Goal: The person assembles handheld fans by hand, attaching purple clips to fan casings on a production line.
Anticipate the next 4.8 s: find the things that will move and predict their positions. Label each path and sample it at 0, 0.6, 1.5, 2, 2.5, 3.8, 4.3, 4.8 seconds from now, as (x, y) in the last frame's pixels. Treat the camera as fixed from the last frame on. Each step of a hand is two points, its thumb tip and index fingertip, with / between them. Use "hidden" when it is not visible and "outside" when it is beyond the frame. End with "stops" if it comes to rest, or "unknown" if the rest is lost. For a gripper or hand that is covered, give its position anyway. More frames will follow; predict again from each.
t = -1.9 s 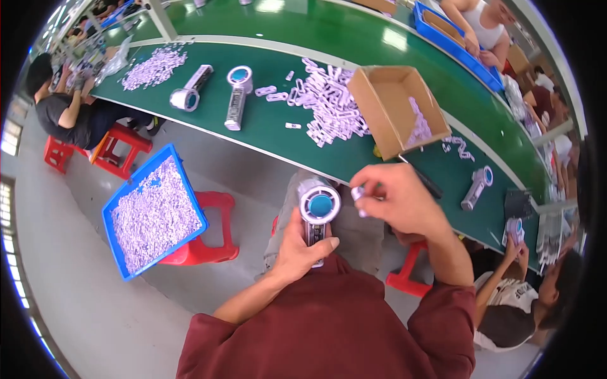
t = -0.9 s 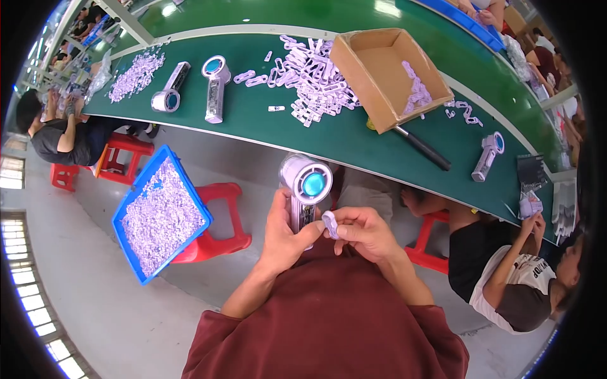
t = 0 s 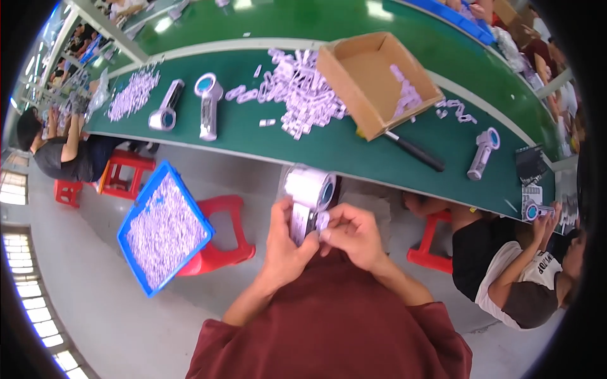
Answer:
purple handheld fan: (306, 203) (304, 208) (309, 211) (315, 216) (322, 225) (325, 220) (323, 222) (328, 225)
purple plastic clip: (322, 223) (321, 228) (320, 226) (324, 238) hidden hidden (320, 238) hidden
left hand: (313, 231)/(293, 200) (311, 238)/(292, 205) (315, 238)/(289, 208) (323, 248)/(299, 211) (326, 256)/(311, 223) (331, 250)/(323, 216) (325, 241)/(323, 216) (323, 244)/(323, 216)
right hand: (324, 232)/(321, 223) (323, 233)/(322, 226) (320, 230)/(321, 221) (326, 233)/(319, 209) (323, 250)/(310, 198) (320, 237)/(305, 206) (325, 233)/(310, 203) (324, 238)/(313, 205)

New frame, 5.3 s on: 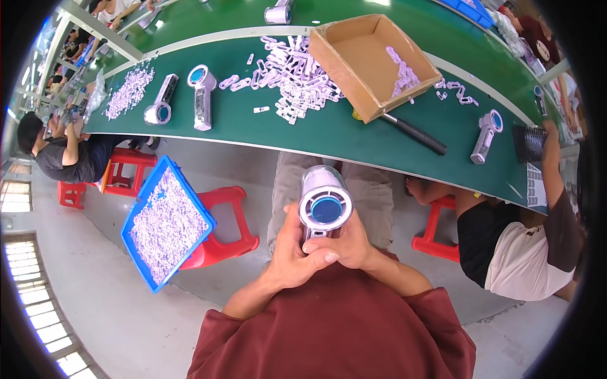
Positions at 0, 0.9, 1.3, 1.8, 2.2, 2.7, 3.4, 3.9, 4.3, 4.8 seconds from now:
purple handheld fan: (322, 213) (317, 209) (315, 209) (318, 209) (316, 200) (316, 272) (289, 275) (305, 263) (416, 195) (508, 123)
purple plastic clip: hidden (315, 229) (312, 229) (316, 229) hidden hidden hidden hidden hidden (490, 166)
left hand: (335, 252)/(321, 205) (280, 230)/(320, 194) (281, 224)/(321, 196) (288, 223)/(323, 198) (302, 248)/(305, 199) (335, 285)/(339, 263) (333, 297)/(339, 283) (330, 265)/(340, 248) (292, 206)/(292, 190) (273, 169)/(275, 167)
right hand: (305, 245)/(304, 203) (320, 222)/(305, 193) (313, 227)/(305, 195) (314, 232)/(308, 194) (303, 240)/(299, 197) (309, 292)/(296, 266) (293, 301)/(289, 286) (314, 290)/(297, 286) (427, 213)/(394, 201) (492, 163)/(486, 150)

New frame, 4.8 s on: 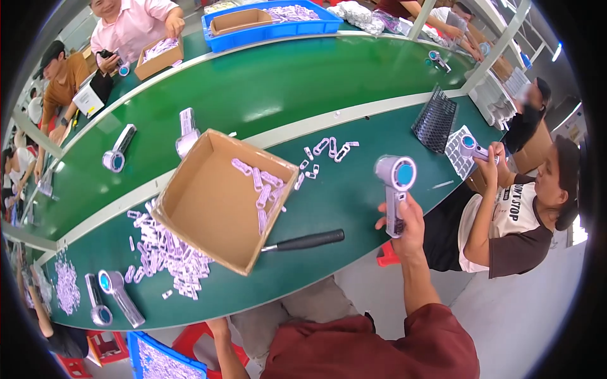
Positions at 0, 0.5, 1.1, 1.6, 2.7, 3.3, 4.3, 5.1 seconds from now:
purple handheld fan: (396, 192) (387, 177) (383, 167) (390, 155) hidden (460, 129) stops
purple handheld fan: (188, 133) (188, 133) (188, 133) (188, 133) (242, 100) (108, 252) (108, 266) (108, 266)
purple handheld fan: (119, 149) (119, 149) (119, 149) (119, 149) (119, 149) (119, 149) (158, 136) (207, 348)
purple handheld fan: (120, 298) (120, 298) (120, 298) (120, 298) (115, 284) (113, 295) (114, 301) (108, 303)
left hand: (215, 301)/(216, 297) (218, 283)/(219, 280) (225, 292)/(223, 289) (214, 335)/(206, 329) (131, 303)/(121, 297) (130, 311)/(121, 310) (133, 318)/(120, 315) (228, 343)/(222, 308)
right hand: (401, 201)/(389, 186) (394, 189)/(383, 184) (379, 184)/(387, 166) (393, 166)/(401, 151) (245, 101)/(245, 79) (112, 266)/(107, 269) (179, 136)/(171, 117) (245, 358)/(230, 331)

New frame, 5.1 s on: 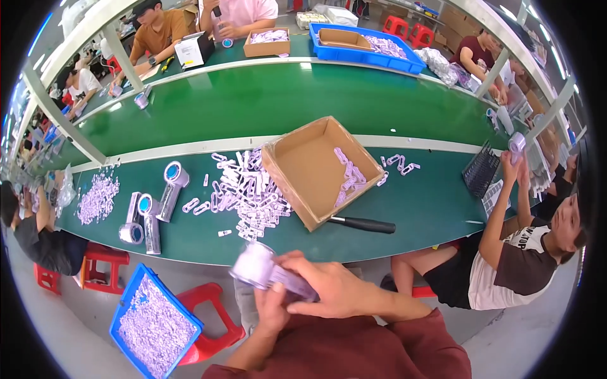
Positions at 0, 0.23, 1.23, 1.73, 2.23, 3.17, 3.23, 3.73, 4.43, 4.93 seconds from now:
purple handheld fan: (271, 273) (238, 275) (243, 285) (267, 286) (263, 260) (271, 275) (272, 276) (274, 279) (277, 281) (289, 283)
purple plastic clip: hidden hidden (331, 159) (282, 297) (281, 275) (292, 287) (293, 288) (291, 294) (289, 294) (299, 302)
left hand: (278, 284)/(279, 256) (252, 276)/(253, 266) (251, 291)/(248, 283) (277, 300)/(274, 283) (277, 277)/(267, 263) (295, 296)/(266, 274) (296, 296)/(264, 274) (292, 302)/(261, 277) (287, 305)/(258, 280) (309, 312)/(283, 279)
right hand: (290, 301)/(290, 270) (342, 178)/(346, 168) (338, 165)/(333, 157) (289, 300)/(281, 294) (283, 269)/(275, 257) (297, 289)/(291, 280) (298, 289)/(292, 281) (296, 293)/(294, 286) (291, 294)/(292, 287) (299, 301)/(286, 261)

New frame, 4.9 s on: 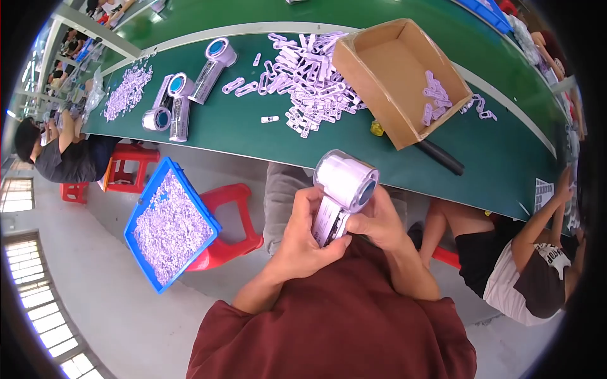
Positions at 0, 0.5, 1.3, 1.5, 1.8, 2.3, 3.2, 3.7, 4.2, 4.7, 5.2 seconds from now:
purple handheld fan: (339, 196) (343, 200) (334, 199) (338, 201) (351, 200) (372, 201) (455, 198) (516, 156) stops
purple plastic clip: (342, 224) (337, 222) (328, 220) hidden hidden hidden hidden hidden hidden hidden hidden
left hand: (349, 239)/(329, 190) (343, 237)/(330, 197) (338, 223)/(327, 199) (341, 228)/(326, 201) (341, 236)/(332, 203) (363, 240)/(353, 201) (380, 256)/(367, 200) (283, 127)/(264, 106) (274, 124)/(265, 112) stops
right hand: (345, 223)/(337, 168) (336, 227)/(331, 178) (337, 213)/(326, 174) (332, 222)/(326, 180) (333, 235)/(333, 179) (359, 236)/(359, 177) (408, 218)/(436, 179) (510, 166)/(524, 161) (507, 170)/(522, 158) (509, 165)/(522, 158) (508, 164)/(516, 163)

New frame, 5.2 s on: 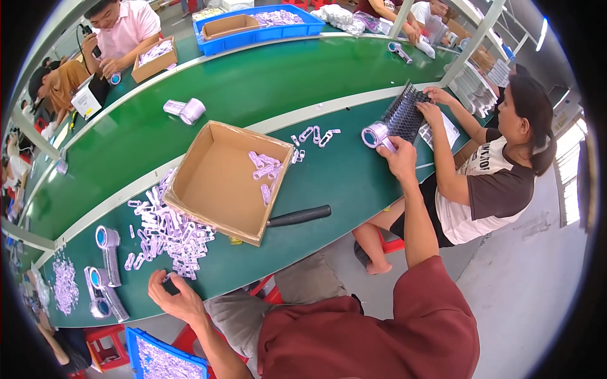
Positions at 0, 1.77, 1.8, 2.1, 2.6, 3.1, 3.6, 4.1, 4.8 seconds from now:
purple handheld fan: (379, 137) hidden hidden (288, 260) hidden hidden hidden hidden hidden
purple handheld fan: (185, 110) (170, 161) (167, 183) (230, 323) (242, 332) (245, 326) (248, 323) (234, 321) (222, 340)
purple plastic clip: hidden hidden hidden hidden hidden hidden hidden (250, 145) (241, 333)
left hand: (171, 277)/(163, 274) (177, 283)/(157, 280) (178, 282)/(154, 281) (243, 295)/(213, 294) (266, 331)/(242, 322) (268, 326)/(252, 316) (270, 323)/(255, 313) (258, 321)/(247, 313) (247, 337)/(233, 329)
right hand: (380, 149)/(387, 140) (191, 154)/(193, 127) (191, 176)/(188, 147) (251, 319)/(227, 290) (277, 130)/(273, 124) (270, 141)/(262, 141) (268, 141)/(262, 144) (246, 133)/(241, 137) (242, 326)/(231, 320)

